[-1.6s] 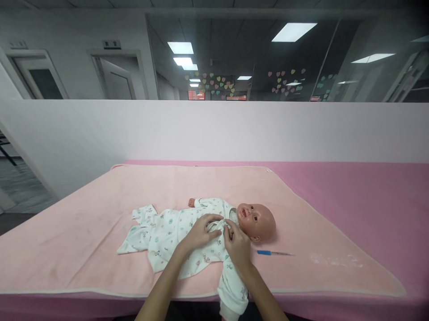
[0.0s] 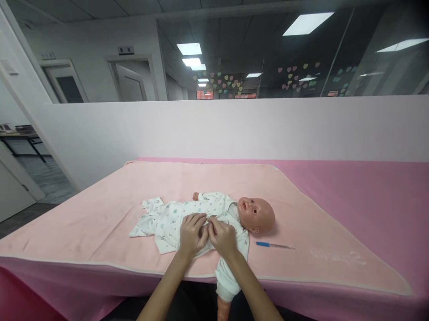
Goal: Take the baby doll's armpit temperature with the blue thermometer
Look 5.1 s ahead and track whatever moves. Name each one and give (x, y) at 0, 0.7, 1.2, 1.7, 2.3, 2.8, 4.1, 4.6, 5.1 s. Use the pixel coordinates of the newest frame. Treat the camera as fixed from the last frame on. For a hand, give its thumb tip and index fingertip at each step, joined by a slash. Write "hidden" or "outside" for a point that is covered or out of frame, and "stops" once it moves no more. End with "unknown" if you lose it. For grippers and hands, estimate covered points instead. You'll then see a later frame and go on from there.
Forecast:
left hand: (205, 227)/(209, 220) (208, 225)/(210, 220) (212, 228)/(213, 221) (209, 229)/(212, 227) (206, 227)/(211, 225) (211, 226)/(215, 222) (195, 232)/(196, 225) (195, 231)/(197, 224) (189, 229)/(193, 223)
right hand: (212, 224)/(208, 222) (213, 222)/(209, 219) (216, 222)/(215, 220) (215, 223)/(213, 223) (216, 222)/(212, 223) (219, 223)/(216, 220) unknown

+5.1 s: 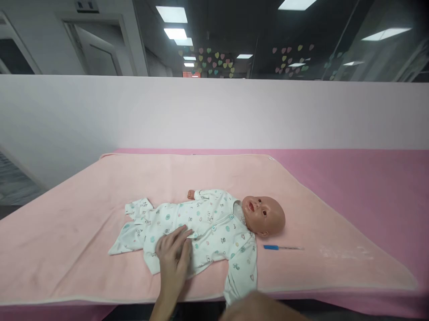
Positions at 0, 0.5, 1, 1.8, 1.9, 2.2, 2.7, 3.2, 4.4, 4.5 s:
blue-capped thermometer: (282, 248) (282, 248) (282, 248) (282, 248) (282, 248) (282, 248) (282, 248) (282, 248) (296, 260) (295, 260)
left hand: (188, 243)/(191, 234) (186, 241)/(190, 232) (193, 244)/(195, 237) (194, 245)/(196, 238) (193, 244)/(196, 238) (186, 245)/(187, 247) (197, 241)/(197, 237) (186, 245)/(189, 236) (184, 243)/(183, 237) (184, 243)/(183, 237)

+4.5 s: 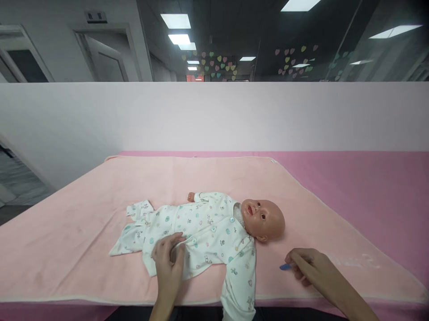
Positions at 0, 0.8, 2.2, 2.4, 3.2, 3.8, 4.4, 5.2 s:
blue-capped thermometer: (296, 266) (266, 233) (305, 280) (269, 289) (281, 250) (277, 251) stops
right hand: (286, 254)/(287, 270) (260, 215)/(248, 247) (296, 260)/(262, 265) (272, 280)/(257, 280) (286, 254)/(278, 243) (270, 254)/(263, 245) (235, 228)/(229, 218) (240, 229)/(235, 225)

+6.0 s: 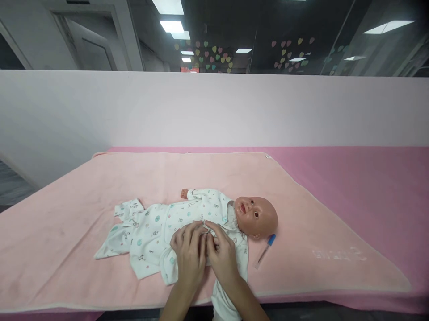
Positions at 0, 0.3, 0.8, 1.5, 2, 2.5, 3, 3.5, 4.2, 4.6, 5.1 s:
left hand: (203, 239)/(207, 230) (201, 239)/(207, 232) (200, 238)/(204, 235) (203, 240)/(208, 239) (204, 239)/(206, 237) (189, 246)/(189, 237) (186, 248)/(190, 243) (187, 248)/(191, 241) (184, 246)/(182, 242) (202, 221)/(207, 214) (207, 215)/(206, 225)
right hand: (213, 235)/(204, 224) (212, 235)/(202, 226) (213, 232)/(206, 230) (213, 232)/(207, 230) (213, 230)/(206, 229) (215, 233)/(208, 226) (201, 252)/(192, 236) (196, 244)/(190, 239) (207, 243)/(199, 231) (271, 263)/(265, 255) (260, 263)/(258, 264)

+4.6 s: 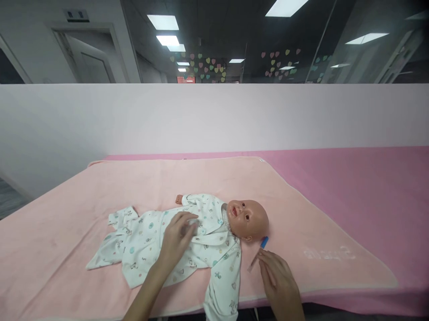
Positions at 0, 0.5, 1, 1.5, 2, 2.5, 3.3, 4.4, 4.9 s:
blue-capped thermometer: (258, 254) (260, 252) (275, 268) hidden hidden hidden hidden hidden hidden
left hand: (193, 226)/(199, 219) (199, 220)/(198, 230) (196, 182)/(192, 184) (191, 192)/(197, 191) (201, 194)/(198, 194) (201, 200)/(198, 198) (201, 226)/(200, 221) (171, 251)/(180, 243) (162, 250)/(180, 235)
right hand: (263, 266)/(257, 258) (253, 267)/(251, 269) (293, 276)/(285, 269) (212, 208)/(206, 211) (215, 233)/(206, 235) (217, 257)/(210, 250) (210, 214)/(208, 214) (227, 228)/(218, 229) (226, 234)/(218, 233)

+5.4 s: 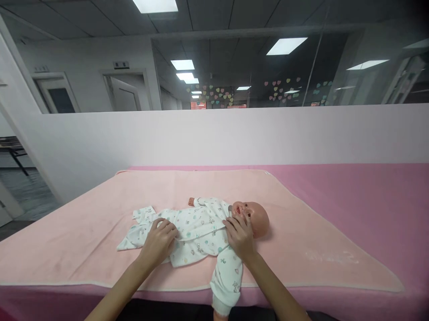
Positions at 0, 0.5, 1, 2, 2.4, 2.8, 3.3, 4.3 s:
left hand: (169, 233)/(176, 239) (204, 195)/(210, 193) (208, 199)/(208, 200) (208, 199)/(204, 203) (208, 200)/(204, 203) (208, 199)/(204, 203) (214, 195)/(215, 194) (209, 201)/(209, 194)
right hand: (231, 225)/(223, 223) (251, 220)/(245, 214) (248, 194)/(245, 195) (252, 194)/(245, 196) (250, 195)/(242, 197) (249, 196)/(243, 201) (249, 197)/(241, 199) (223, 206)/(220, 207)

